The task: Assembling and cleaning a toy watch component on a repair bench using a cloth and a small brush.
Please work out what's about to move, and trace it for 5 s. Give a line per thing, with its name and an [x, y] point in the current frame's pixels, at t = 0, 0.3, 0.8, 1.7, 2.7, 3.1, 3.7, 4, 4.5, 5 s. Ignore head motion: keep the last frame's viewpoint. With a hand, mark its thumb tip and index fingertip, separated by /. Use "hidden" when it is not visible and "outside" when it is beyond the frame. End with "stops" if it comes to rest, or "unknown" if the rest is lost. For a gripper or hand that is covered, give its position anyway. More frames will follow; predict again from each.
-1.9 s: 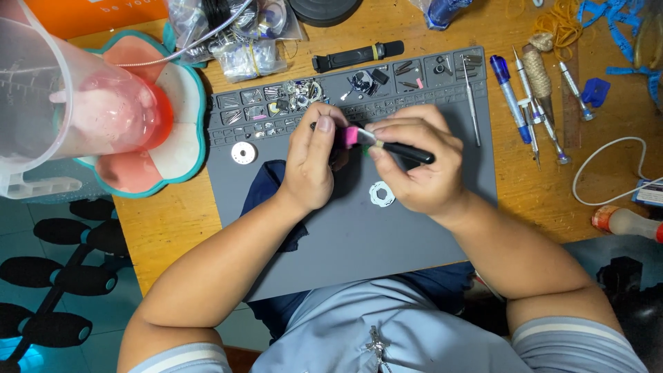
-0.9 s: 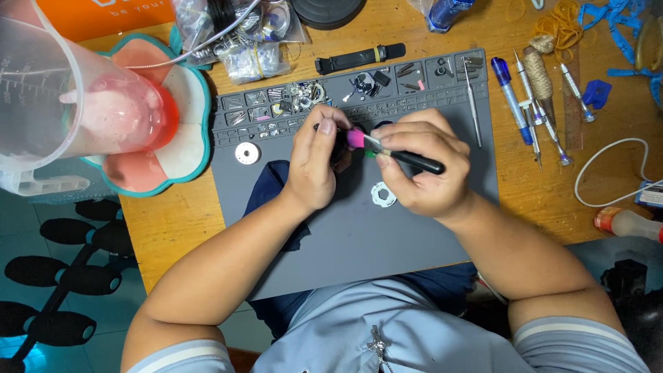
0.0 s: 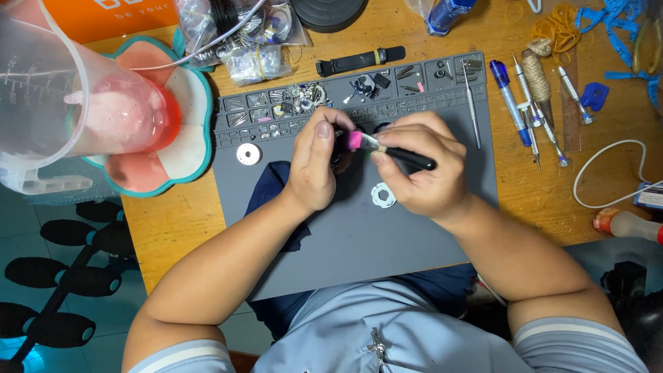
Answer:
pink-bristled brush with black handle: [391, 151] [385, 157] [376, 184] [381, 174] [386, 167] [391, 171] [398, 153] [395, 160] [392, 171] [384, 172]
left hand: [318, 123]/[349, 129] [318, 124]/[349, 134] [324, 122]/[350, 134] [327, 126]/[351, 133] [327, 126]/[352, 135] [312, 133]/[355, 135] [325, 129]/[353, 135] [344, 135]/[355, 135] [330, 128]/[355, 137] [328, 124]/[354, 135]
right hand: [377, 147]/[381, 142] [374, 153]/[377, 146] [364, 178]/[361, 179] [371, 169]/[368, 170] [374, 161]/[367, 155] [379, 171]/[377, 163] [388, 149]/[387, 141] [380, 156]/[380, 153] [375, 171]/[372, 166] [375, 166]/[368, 166]

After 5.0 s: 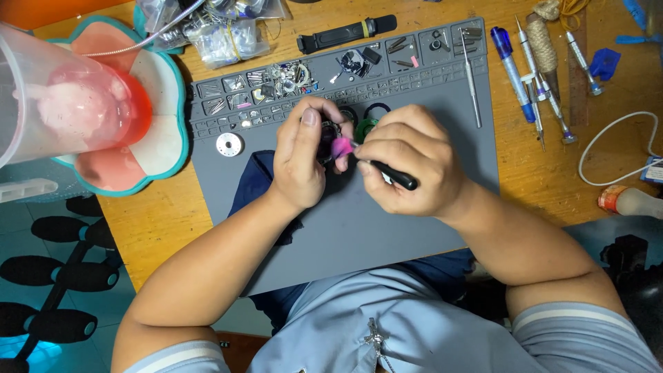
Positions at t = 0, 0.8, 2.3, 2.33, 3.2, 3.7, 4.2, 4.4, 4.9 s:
pink-bristled brush with black handle: [375, 165] [390, 168] [372, 172] [374, 170] [394, 159] [396, 150] [395, 157] [375, 159] [382, 160]
left hand: [310, 112]/[341, 123] [313, 115]/[345, 122] [322, 126]/[350, 128] [322, 125]/[350, 128] [314, 130]/[345, 128] [350, 140]/[347, 126] [317, 131]/[344, 117] [297, 130]/[348, 121] [303, 126]/[345, 122]
right hand: [364, 159]/[357, 158] [373, 166]/[368, 159] [353, 173]/[350, 167] [358, 169]/[355, 163] [378, 159]/[374, 149] [383, 150]/[376, 142] [376, 153]/[371, 147] [364, 158]/[355, 144] [369, 162]/[362, 151]

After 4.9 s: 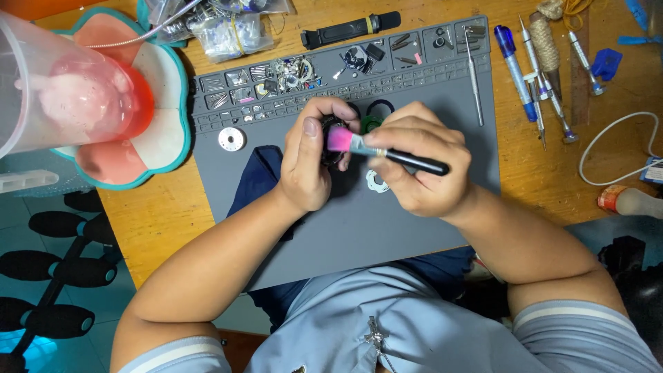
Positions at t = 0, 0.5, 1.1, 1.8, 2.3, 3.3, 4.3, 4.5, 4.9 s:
pink-bristled brush with black handle: [387, 154] [370, 172] [380, 165] [388, 164] [388, 145] [372, 169] [383, 147] [406, 146] [380, 160]
left hand: [308, 120]/[350, 117] [310, 111]/[351, 115] [303, 110]/[347, 112] [306, 113]/[349, 113] [302, 113]/[344, 113] [302, 110]/[344, 114] [301, 110]/[342, 115] [329, 119]/[349, 120] [319, 113]/[344, 113]
right hand: [374, 156]/[367, 145] [353, 172]/[350, 166] [366, 162]/[360, 158] [368, 159]/[366, 158] [372, 147]/[367, 135] [355, 166]/[349, 161] [373, 143]/[368, 138] [390, 142]/[383, 130] [361, 155]/[356, 153]

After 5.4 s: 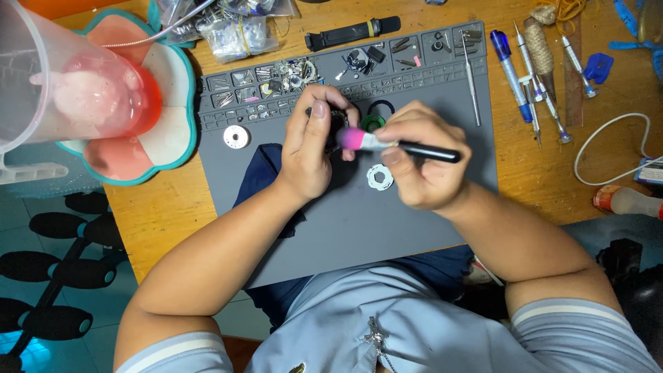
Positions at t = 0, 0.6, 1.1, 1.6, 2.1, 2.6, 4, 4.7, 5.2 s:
pink-bristled brush with black handle: [399, 147] [384, 159] [383, 153] [385, 163] [386, 145] [381, 156] [387, 165] [398, 148] [395, 153]
right hand: [387, 142]/[377, 135] [368, 155]/[363, 153] [366, 155]/[358, 144] [368, 159]/[362, 157] [372, 141]/[365, 133] [365, 148]/[362, 152] [369, 159]/[363, 157] [386, 143]/[375, 137] [378, 144]/[371, 149]

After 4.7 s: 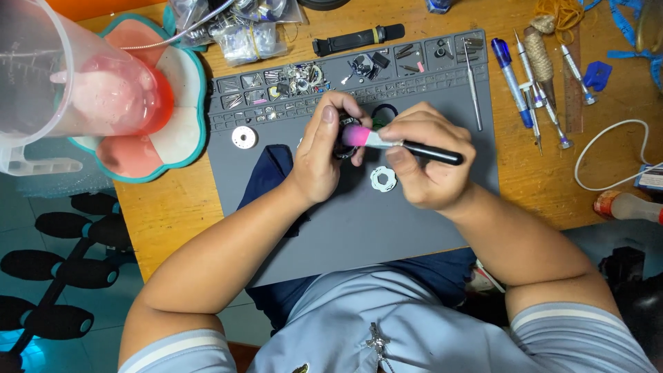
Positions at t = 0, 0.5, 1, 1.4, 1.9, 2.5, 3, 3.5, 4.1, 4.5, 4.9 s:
pink-bristled brush with black handle: [403, 146] [400, 151] [392, 138] [379, 159] [403, 136] [402, 119] [415, 119] [422, 121] [422, 118] [406, 125] [406, 144]
black round watch case: [345, 137] [345, 132] [340, 126] [344, 126] [338, 120] [359, 134] [364, 128] [368, 126] [369, 126] [359, 131] [341, 121]
left hand: [328, 110]/[356, 114] [328, 106]/[357, 108] [317, 100]/[352, 99] [322, 102]/[350, 100] [313, 98]/[343, 93] [328, 127]/[330, 71] outside outside outside [340, 135]/[335, 75] [333, 110]/[347, 85]
right hand: [392, 141]/[382, 135] [384, 142]/[377, 147] [379, 134]/[373, 130] [358, 157]/[357, 151] [393, 129]/[381, 129] [378, 141]/[399, 112] [388, 131]/[408, 108] [387, 132]/[410, 107] [389, 130]/[413, 104] [378, 137]/[396, 111] [392, 134]/[388, 114]

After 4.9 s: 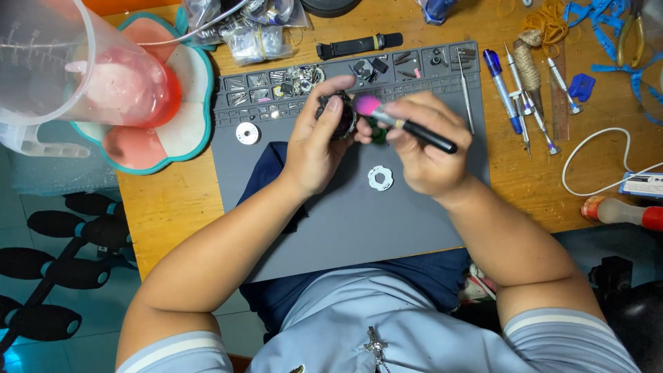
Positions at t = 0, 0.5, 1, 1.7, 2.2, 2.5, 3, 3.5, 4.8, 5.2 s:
pink-bristled brush with black handle: [405, 124] [379, 140] [404, 126] [438, 126] [419, 151] [419, 151] [419, 151] hidden hidden hidden
black round watch case: [343, 116] [342, 118] [346, 357] outside outside outside [320, 304] [358, 213] [370, 132] [369, 128]
navy blue cloth: [265, 174] [265, 174] [265, 174] [265, 174] [265, 174] [242, 222] [334, 277] [411, 150] [387, 160] [366, 158]
left hand: [335, 104]/[350, 83] [331, 101]/[350, 86] [329, 370]/outside outside outside outside outside [379, 220]/[396, 200] [335, 137]/[354, 112] [314, 121]/[326, 132]
right hand: [391, 124]/[387, 106] [366, 139]/[360, 136] [388, 128]/[383, 117] [457, 160]/[423, 126] [317, 216]/[287, 199] [274, 210]/[256, 208] [347, 208]/[332, 189] [451, 118]/[449, 128] [382, 133]/[379, 108] [379, 128]/[380, 114]

